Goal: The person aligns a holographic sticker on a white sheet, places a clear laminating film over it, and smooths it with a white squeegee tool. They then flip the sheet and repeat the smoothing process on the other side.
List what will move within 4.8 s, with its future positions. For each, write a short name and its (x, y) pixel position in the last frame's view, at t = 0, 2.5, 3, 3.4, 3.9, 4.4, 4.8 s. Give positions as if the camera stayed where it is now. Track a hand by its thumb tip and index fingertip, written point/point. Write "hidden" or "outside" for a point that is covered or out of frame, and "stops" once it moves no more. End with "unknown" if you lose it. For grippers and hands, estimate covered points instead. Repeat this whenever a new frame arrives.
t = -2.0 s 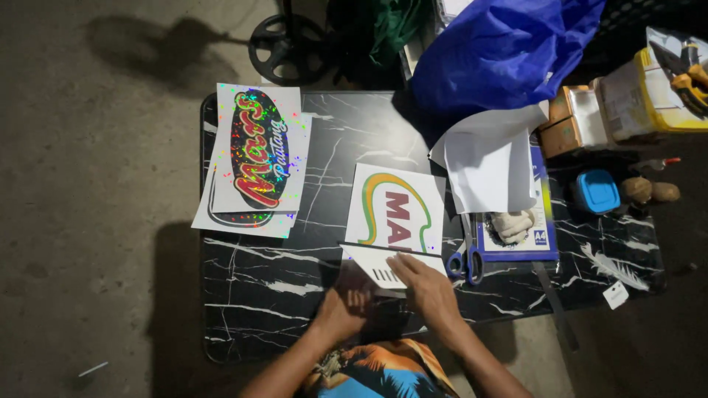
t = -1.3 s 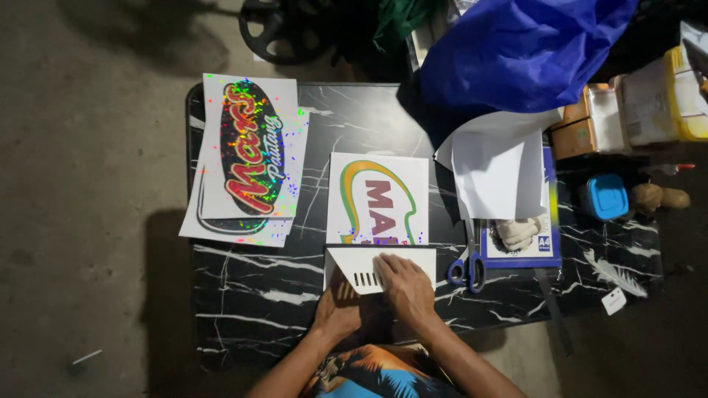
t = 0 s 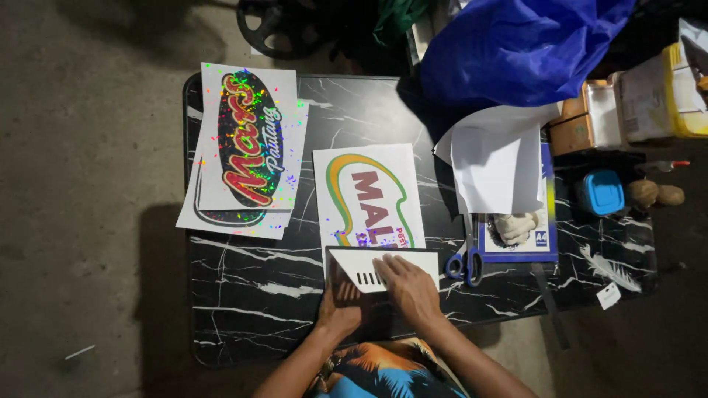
holographic MALI sticker sheet: (370, 213) (372, 246) (372, 246) (372, 246) (372, 246) (372, 246) (368, 236)
white slotted squeegee: (384, 269) (375, 246) (375, 246) (375, 246) (375, 238) (374, 233) (371, 272)
left hand: (368, 302)/(365, 279) (480, 324)/(476, 305) unknown
right hand: (388, 276)/(377, 257) outside outside (288, 395)/outside (362, 269)/(360, 210) (367, 260)/(355, 221) (372, 278)/(358, 257)

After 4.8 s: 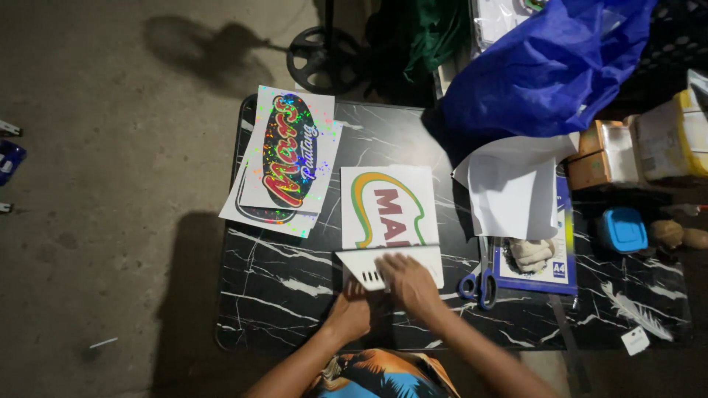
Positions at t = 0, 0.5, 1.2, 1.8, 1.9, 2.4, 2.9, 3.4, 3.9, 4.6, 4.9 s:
white slotted squeegee: (389, 268) (391, 217) (399, 262) (392, 196) (389, 180) (484, 193) (515, 250) (490, 251) (408, 256) (402, 227) (407, 180)
left hand: (371, 310)/(375, 289) (379, 315)/(377, 298) (372, 314)/(372, 299) (376, 314)/(378, 293) (376, 313)/(379, 291) (388, 206)/(380, 166) (367, 184)/(357, 174) (373, 278)/(367, 259) (393, 316)/(395, 313) (384, 322)/(383, 308) (387, 318)/(388, 296)
right hand: (389, 279)/(378, 258) (393, 230)/(385, 218) (401, 270)/(389, 254) (389, 223)/(382, 200) (384, 213)/(380, 186) (479, 219)/(477, 209) (517, 265)/(519, 259) (500, 264)/(499, 251) (439, 273)/(426, 260) (405, 241)/(399, 228) (406, 191)/(403, 188)

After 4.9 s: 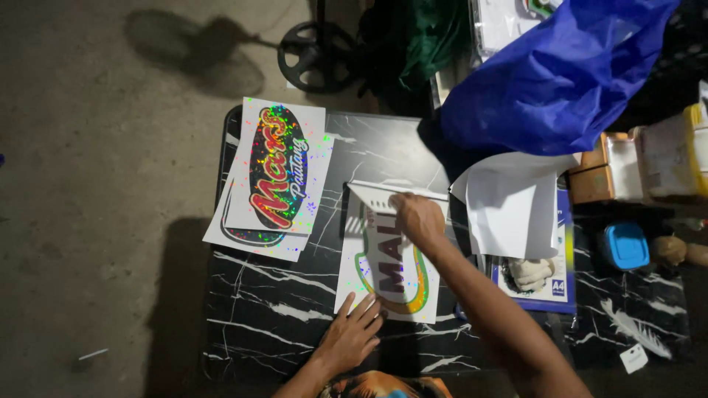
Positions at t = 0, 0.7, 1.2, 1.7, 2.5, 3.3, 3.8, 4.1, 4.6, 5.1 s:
holographic MALI sticker sheet: (391, 252) (390, 246) (391, 246) (384, 247) (383, 269) (386, 247) stops
white slotted squeegee: (398, 199) (391, 318) (398, 203) (422, 166) (452, 275) (386, 305) (380, 236) (380, 221) (409, 270) (376, 170)
left hand: (377, 341)/(379, 318) (372, 342)/(379, 328) (375, 344)/(381, 311) (359, 350)/(359, 334) (338, 278)/(316, 252) (378, 337)/(380, 316) (377, 347)/(372, 323) (376, 344)/(373, 315) (381, 343)/(378, 308) (376, 340)/(376, 309)
right hand: (398, 208)/(395, 205) (397, 327)/(391, 305) (400, 212)/(395, 204) (427, 163)/(427, 163) (455, 270)/(453, 272) (385, 317)/(378, 293) (376, 242)/(373, 232) (383, 241)/(375, 217) (412, 279)/(406, 262) (416, 189)/(407, 179)

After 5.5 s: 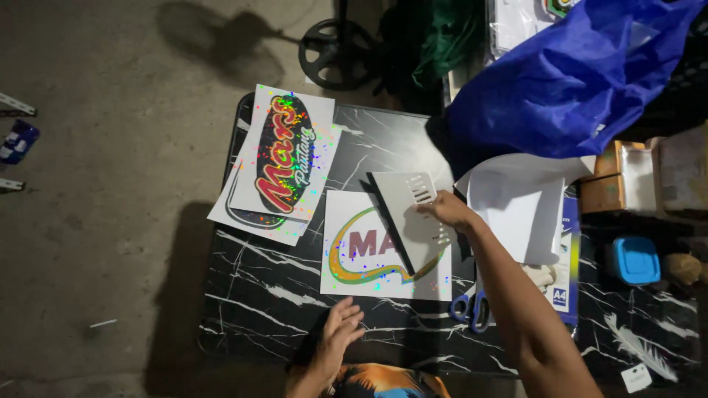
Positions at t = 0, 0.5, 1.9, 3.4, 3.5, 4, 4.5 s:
white slotted squeegee: (412, 218) (431, 260) (377, 198) (373, 212) (385, 229) (584, 337) (582, 283)
left hand: (352, 319)/(350, 300) (347, 269)/(342, 253) (351, 335)/(355, 313) (343, 335)/(349, 313) (344, 334)/(351, 311) (349, 334)/(358, 309) (353, 326)/(360, 307)
right hand: (416, 207)/(415, 210) (436, 252)/(437, 258) (378, 220)/(375, 200) (381, 228)/(382, 208) (400, 257)/(408, 237) (599, 344)/(604, 336) (605, 279)/(607, 268)

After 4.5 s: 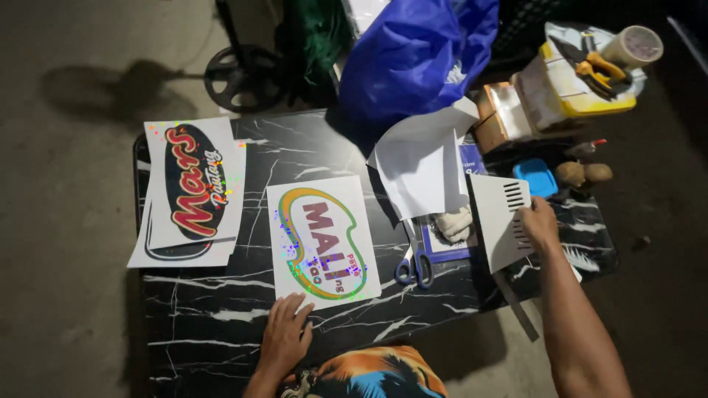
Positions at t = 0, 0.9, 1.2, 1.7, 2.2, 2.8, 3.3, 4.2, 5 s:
holographic MALI sticker sheet: (323, 242) (323, 242) (323, 242) (323, 242) (323, 242) (323, 242) (341, 231) (344, 245) (319, 260)
white slotted squeegee: (502, 219) (486, 226) stops
curled white backing sheet: (419, 153) (419, 161) (423, 154) (436, 167) (347, 297) (302, 285) (300, 280) (284, 245) (324, 263)
left hand: (310, 325)/(311, 305) (307, 321)/(302, 301) (309, 317)/(303, 297) (347, 259)/(319, 218) (297, 283)/(297, 285) (256, 286)/(262, 283) (264, 285)/(267, 284) (282, 263)/(284, 263) (274, 270)/(265, 259)
right hand: (521, 209)/(522, 200) (459, 128)/(466, 97) (480, 119)/(485, 109) (517, 143)/(509, 146) (339, 224)/(345, 208) (341, 263)/(345, 260) (366, 253)/(372, 246) (393, 240)/(387, 233) (359, 256)/(367, 245)

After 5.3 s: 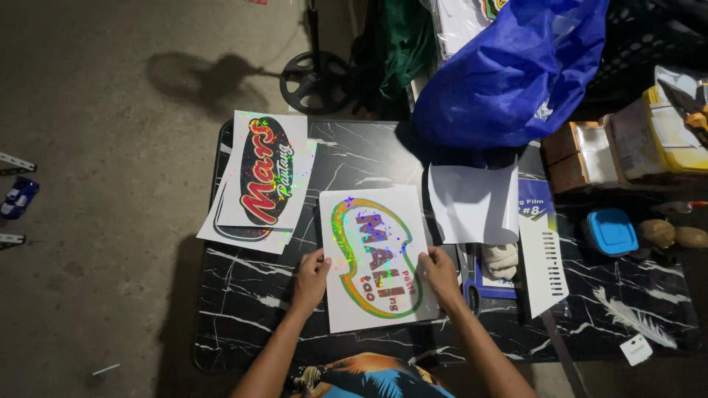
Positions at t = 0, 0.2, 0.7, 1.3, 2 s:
holographic MALI sticker sheet: (377, 258) (370, 257) (370, 251) (367, 249) (362, 252)
left hand: (327, 260)/(325, 250) (328, 260)/(322, 248) (330, 264)/(316, 240) (331, 264)/(322, 234) (325, 267)/(316, 238)
right hand: (421, 254)/(422, 252) (411, 259)/(419, 251) (406, 254)/(416, 237) (405, 255)/(408, 231) (503, 194)/(505, 189)

